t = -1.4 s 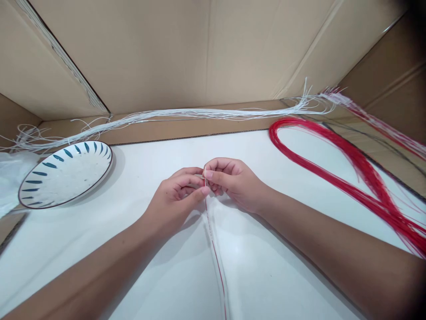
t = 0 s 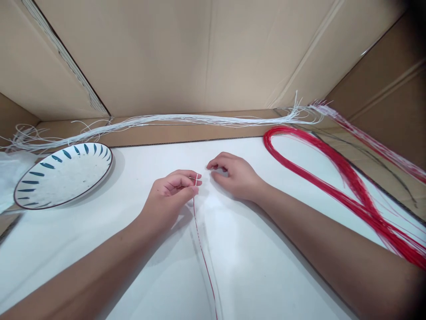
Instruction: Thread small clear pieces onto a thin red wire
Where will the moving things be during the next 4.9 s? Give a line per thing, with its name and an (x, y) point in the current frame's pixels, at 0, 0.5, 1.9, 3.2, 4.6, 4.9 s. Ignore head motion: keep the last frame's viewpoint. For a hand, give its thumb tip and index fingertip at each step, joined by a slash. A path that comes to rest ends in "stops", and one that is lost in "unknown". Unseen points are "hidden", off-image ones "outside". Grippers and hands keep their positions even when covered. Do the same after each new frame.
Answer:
left hand: (199, 187)/(195, 197) (195, 185)/(194, 195) (203, 194)/(197, 205) stops
right hand: (216, 173)/(207, 170) (208, 174)/(204, 178) (200, 181)/(198, 179) stops

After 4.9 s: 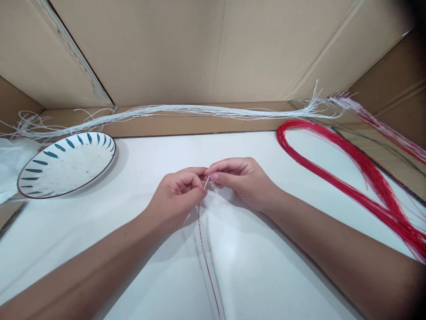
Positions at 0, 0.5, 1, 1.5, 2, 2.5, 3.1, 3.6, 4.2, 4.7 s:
thin red and white wire with clear beads: (201, 236) (200, 241) (198, 241) (204, 255) (203, 247) (202, 243) (202, 241) (203, 241) (203, 242) (206, 240)
right hand: (207, 177)/(205, 174) (206, 179)/(204, 175) (204, 177)/(202, 171) (206, 175)/(204, 169) (210, 176)/(210, 174) stops

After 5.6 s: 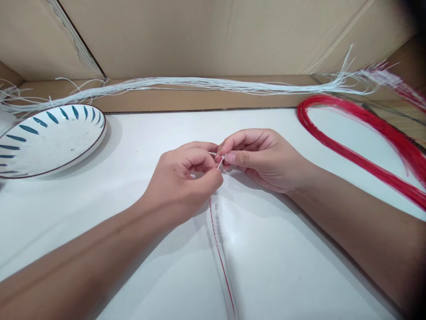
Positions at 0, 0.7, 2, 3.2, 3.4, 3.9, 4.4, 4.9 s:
thin red and white wire with clear beads: (215, 236) (220, 226) (211, 218) (206, 227) (207, 231) stops
left hand: (220, 171)/(218, 183) (222, 165)/(219, 178) (202, 149)/(201, 164) (218, 173)/(208, 183) (217, 174)/(210, 182) (219, 176)/(208, 185) stops
right hand: (221, 157)/(223, 156) (221, 154)/(221, 150) (223, 153)/(214, 158) (220, 147)/(216, 150) (221, 147)/(219, 151) (219, 154)/(224, 154) stops

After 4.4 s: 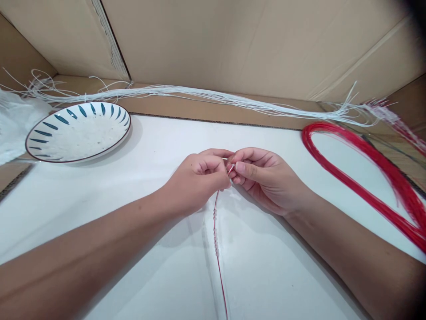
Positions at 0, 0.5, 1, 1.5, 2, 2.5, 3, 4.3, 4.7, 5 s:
thin red and white wire with clear beads: (215, 229) (214, 229) (216, 229) (218, 228) (217, 228) (216, 229) (222, 229) (215, 224) (218, 223) (229, 227)
left hand: (229, 183)/(220, 190) (229, 183)/(220, 191) (230, 182)/(222, 189) (229, 180)/(223, 188) (229, 179)/(225, 189) (229, 182)/(224, 192) (230, 173)/(233, 186) (234, 162)/(229, 167) (229, 160)/(227, 166) (229, 170)/(230, 175)
right hand: (233, 165)/(236, 164) (232, 165)/(236, 164) (232, 166)/(235, 166) (233, 167)/(236, 166) (233, 167)/(237, 166) (232, 168)/(235, 169) (231, 167)/(235, 164) (231, 162)/(240, 156) (232, 163)/(240, 153) (228, 168)/(236, 157)

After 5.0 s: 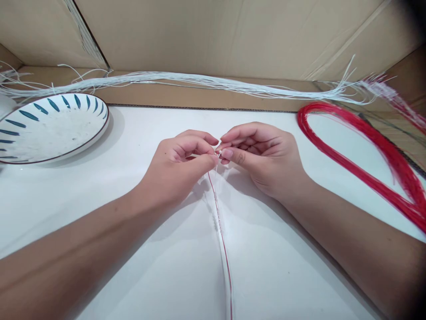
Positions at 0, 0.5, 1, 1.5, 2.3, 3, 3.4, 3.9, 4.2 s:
thin red and white wire with clear beads: (219, 220) (219, 222) (214, 222) (223, 220) (214, 215) (208, 211) (207, 211) (206, 223) (207, 227)
left hand: (218, 159)/(219, 165) (221, 160)/(220, 165) (218, 162)/(218, 169) (230, 159)/(228, 169) (227, 159)/(221, 174) (209, 146)/(206, 161) (201, 141)/(199, 155) (214, 159)/(212, 172) (217, 165)/(215, 176)
right hand: (215, 156)/(224, 144) (217, 155)/(225, 149) (218, 157)/(223, 153) (223, 147)/(233, 135) (221, 149)/(224, 154) (223, 139)/(219, 142) (218, 155)/(211, 156) (223, 145)/(223, 148) (224, 149)/(227, 144)

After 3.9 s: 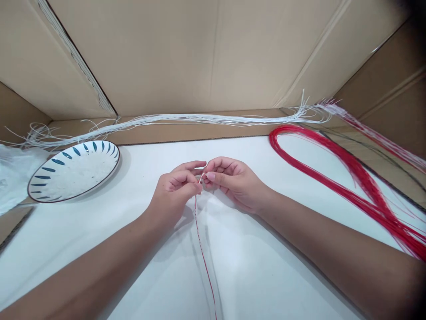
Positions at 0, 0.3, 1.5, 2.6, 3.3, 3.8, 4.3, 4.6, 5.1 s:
thin red and white wire with clear beads: (198, 236) (198, 239) (195, 236) (196, 236) (197, 236) (198, 238) (205, 235) stops
left hand: (202, 184)/(200, 195) (204, 188)/(202, 198) (207, 193)/(202, 205) (208, 193)/(203, 205) (207, 192)/(201, 204) (209, 188)/(200, 202) (211, 188)/(207, 199) stops
right hand: (205, 175)/(207, 175) (206, 177)/(209, 172) (206, 183)/(214, 176) (207, 184)/(214, 177) (205, 184)/(213, 178) (203, 184)/(210, 177) (206, 180)/(213, 172) stops

